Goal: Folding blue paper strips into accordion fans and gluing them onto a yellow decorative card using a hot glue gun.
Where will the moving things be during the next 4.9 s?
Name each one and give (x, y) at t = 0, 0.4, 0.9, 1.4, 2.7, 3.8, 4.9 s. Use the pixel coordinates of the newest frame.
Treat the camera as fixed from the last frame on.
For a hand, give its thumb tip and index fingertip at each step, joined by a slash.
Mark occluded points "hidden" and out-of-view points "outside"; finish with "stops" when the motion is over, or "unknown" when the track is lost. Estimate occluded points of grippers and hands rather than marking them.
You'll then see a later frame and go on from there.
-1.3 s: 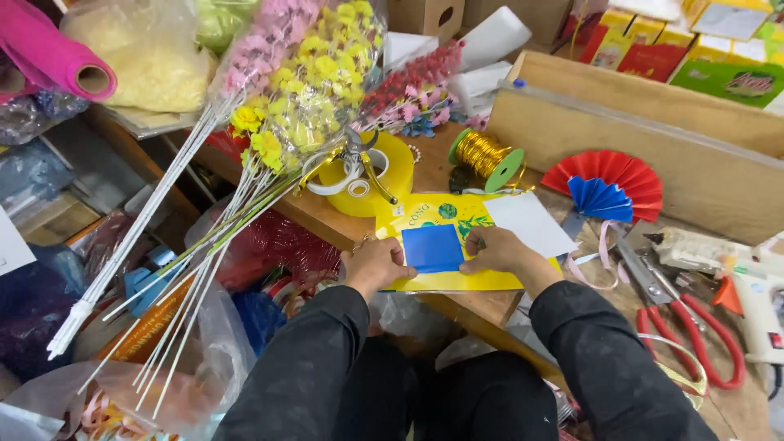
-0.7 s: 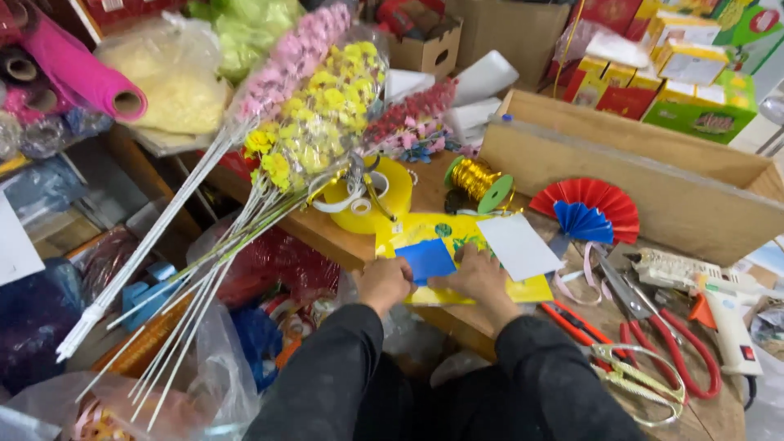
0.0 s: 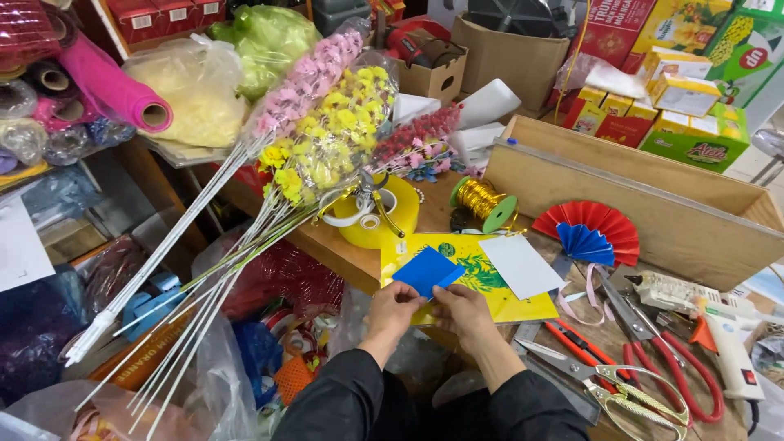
blue paper square with white back: (429, 272) (433, 264) (412, 313) (427, 324) (439, 283) (438, 296) (438, 279)
left hand: (425, 298)/(419, 297) (433, 273)/(418, 241) (445, 282)/(452, 266) (437, 288)/(445, 267) (420, 302)/(425, 301) (420, 329)/(418, 321) (426, 301)/(430, 299)
right hand: (434, 285)/(443, 289) (450, 283)/(454, 278) (450, 299)/(432, 291) (467, 301)/(449, 268) (464, 304)/(458, 300) (471, 326)/(462, 310) (455, 303)/(451, 297)

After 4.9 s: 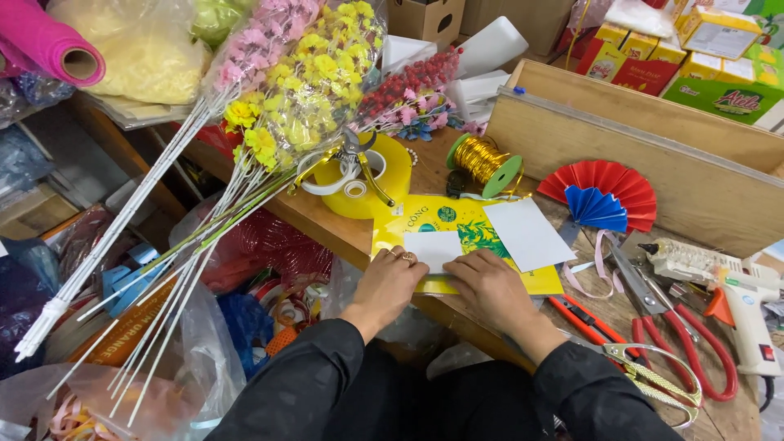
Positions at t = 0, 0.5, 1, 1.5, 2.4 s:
left hand: (419, 274)/(423, 272) (424, 259)/(426, 258) stops
right hand: (450, 278)/(446, 271) (450, 255)/(450, 255) stops

